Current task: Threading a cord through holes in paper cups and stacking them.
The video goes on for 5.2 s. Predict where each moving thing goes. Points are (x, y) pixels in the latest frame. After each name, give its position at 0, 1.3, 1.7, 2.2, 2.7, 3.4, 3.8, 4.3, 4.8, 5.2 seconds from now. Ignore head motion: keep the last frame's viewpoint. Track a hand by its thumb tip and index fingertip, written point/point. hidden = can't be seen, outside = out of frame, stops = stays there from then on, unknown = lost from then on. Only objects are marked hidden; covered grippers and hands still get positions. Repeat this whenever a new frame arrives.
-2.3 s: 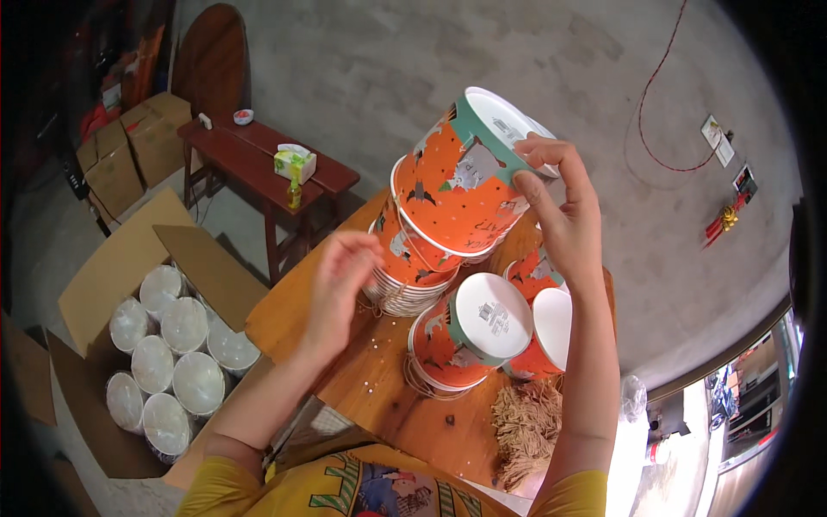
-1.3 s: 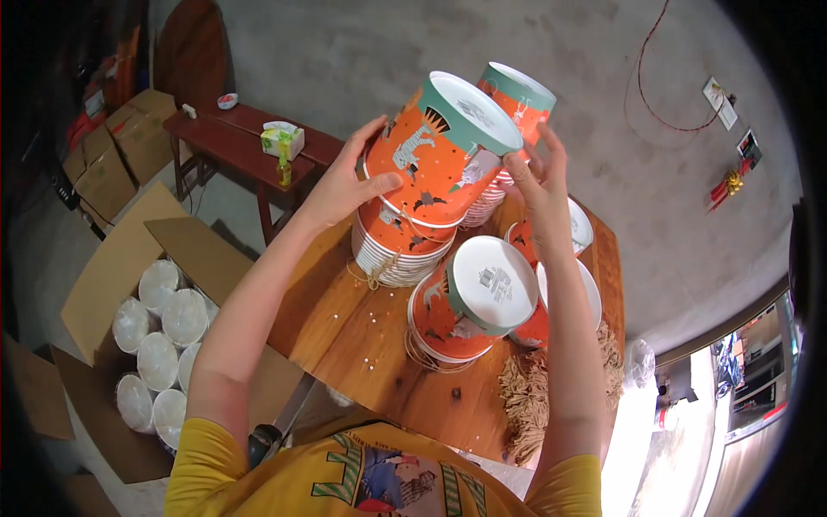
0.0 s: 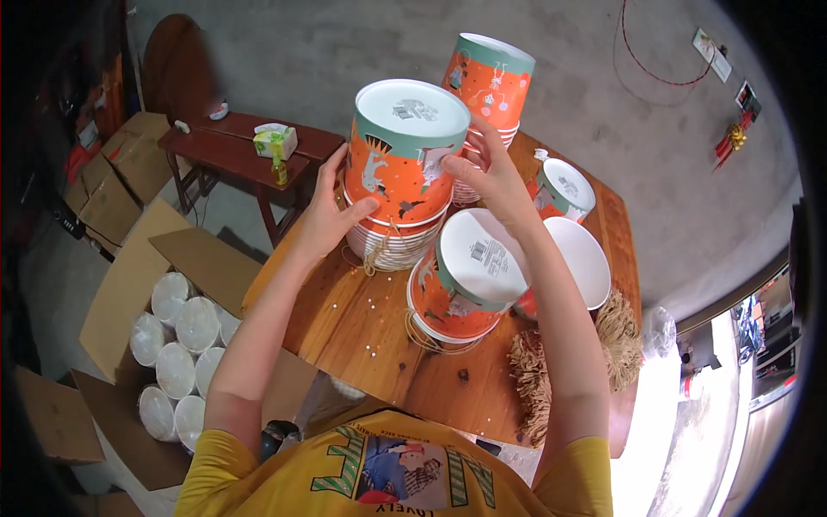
left hand: (377, 200)/(345, 147) (373, 208)/(344, 155) (347, 206)/(329, 169) (354, 208)/(343, 174) (360, 207)/(347, 172) (373, 229)/(341, 177) (375, 238)/(342, 182) (380, 244)/(344, 187) stops
right hand: (445, 158)/(464, 113) (438, 174)/(460, 128) (456, 206)/(461, 158) (463, 221)/(457, 202) (455, 221)/(450, 201) (453, 219)/(448, 202) (457, 211)/(447, 199) (459, 203)/(452, 214) stops

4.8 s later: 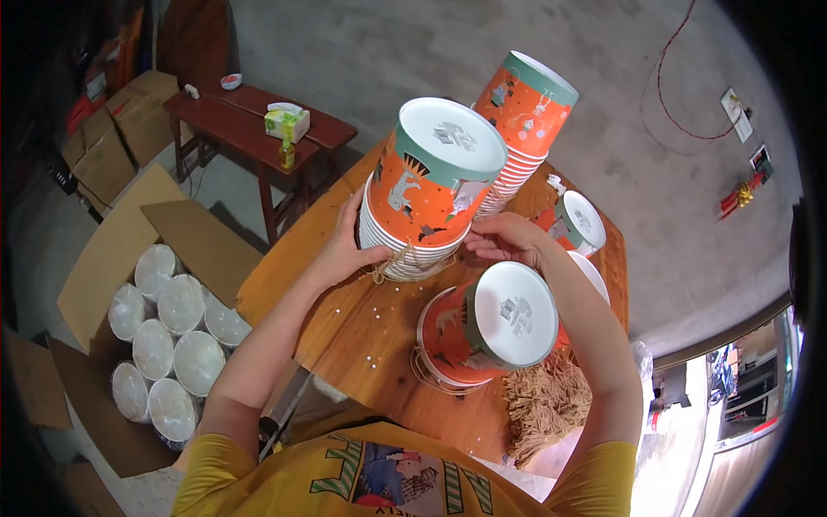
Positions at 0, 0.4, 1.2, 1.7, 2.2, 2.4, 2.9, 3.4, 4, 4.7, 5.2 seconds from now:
orange paper cup with green band: (488, 323) (488, 323) (488, 323) (505, 334) (523, 327) (526, 324) (525, 335) (547, 366) (539, 382) (636, 270) (579, 193)
short stack of orange paper cups: (445, 383) (445, 383) (445, 383) (451, 387) (445, 361) (457, 368) (427, 351) (454, 336) (446, 323) (472, 337) (487, 350)
left hand: (393, 253)/(362, 186) (393, 254)/(362, 187) (376, 268)/(356, 204) (430, 360)/(419, 289) (412, 323)/(410, 294) (428, 341)/(426, 321) (409, 324)/(409, 318) (425, 320)/(435, 323) (417, 296)/(435, 294) (401, 324)/(407, 316) (446, 209)/(459, 192)
right hand: (473, 223)/(467, 231) (472, 223)/(466, 233) (507, 325)/(519, 247) (498, 360)/(508, 301) (532, 348)/(542, 294) (528, 349)/(539, 297) (525, 370)/(547, 321) (536, 424)/(568, 374) (526, 463)/(560, 414) (685, 311)/(687, 247) (652, 223)/(635, 148)

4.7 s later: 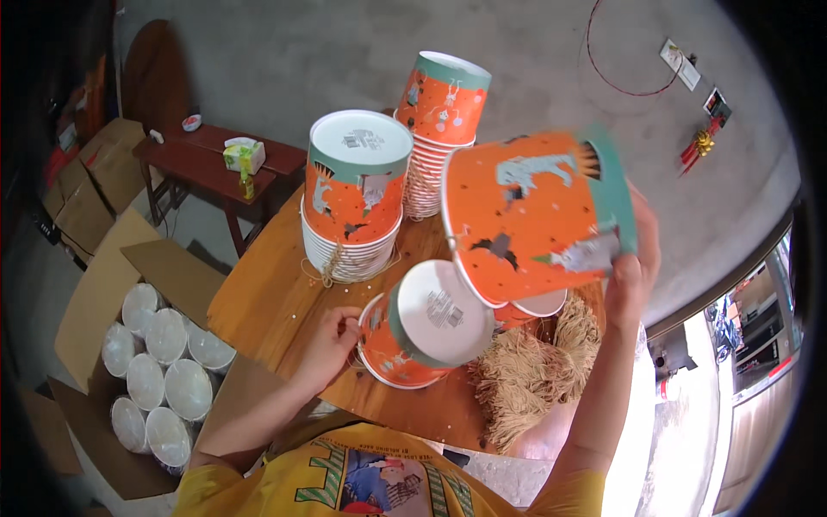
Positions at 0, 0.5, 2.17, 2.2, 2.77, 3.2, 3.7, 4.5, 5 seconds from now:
orange paper cup with green band: (536, 216) (444, 156) (364, 145) (364, 146) (364, 153) (359, 163) (357, 168) stops
left hand: (357, 323)/(362, 315) (346, 200)/(363, 185) (314, 201)/(303, 160) (313, 200)/(301, 160) (318, 207)/(305, 170) (319, 213)/(306, 176) (318, 217)/(306, 179) stops
right hand: (620, 252)/(615, 190) (541, 165)/(520, 103) (401, 148)/(394, 127) (400, 150)/(393, 129) (401, 151)/(395, 131) (393, 162)/(389, 144) (392, 168)/(384, 150) stops

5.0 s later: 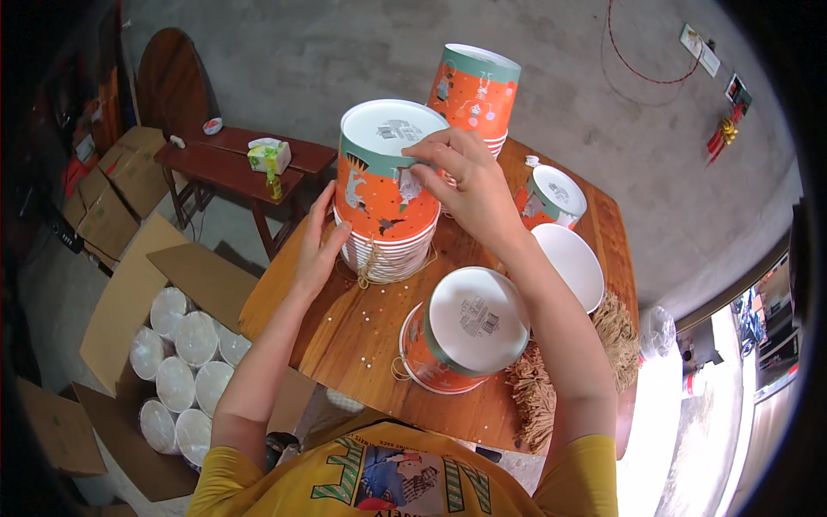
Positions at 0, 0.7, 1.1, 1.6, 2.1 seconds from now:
left hand: (348, 221)/(333, 184) (348, 223)/(333, 187) (314, 254)/(306, 235) (394, 318)/(391, 298) (405, 312)/(419, 301)
right hand: (420, 171)/(414, 152) (423, 172)/(415, 150) (461, 333)/(462, 248) (481, 364)/(473, 305) (481, 360)/(488, 298)

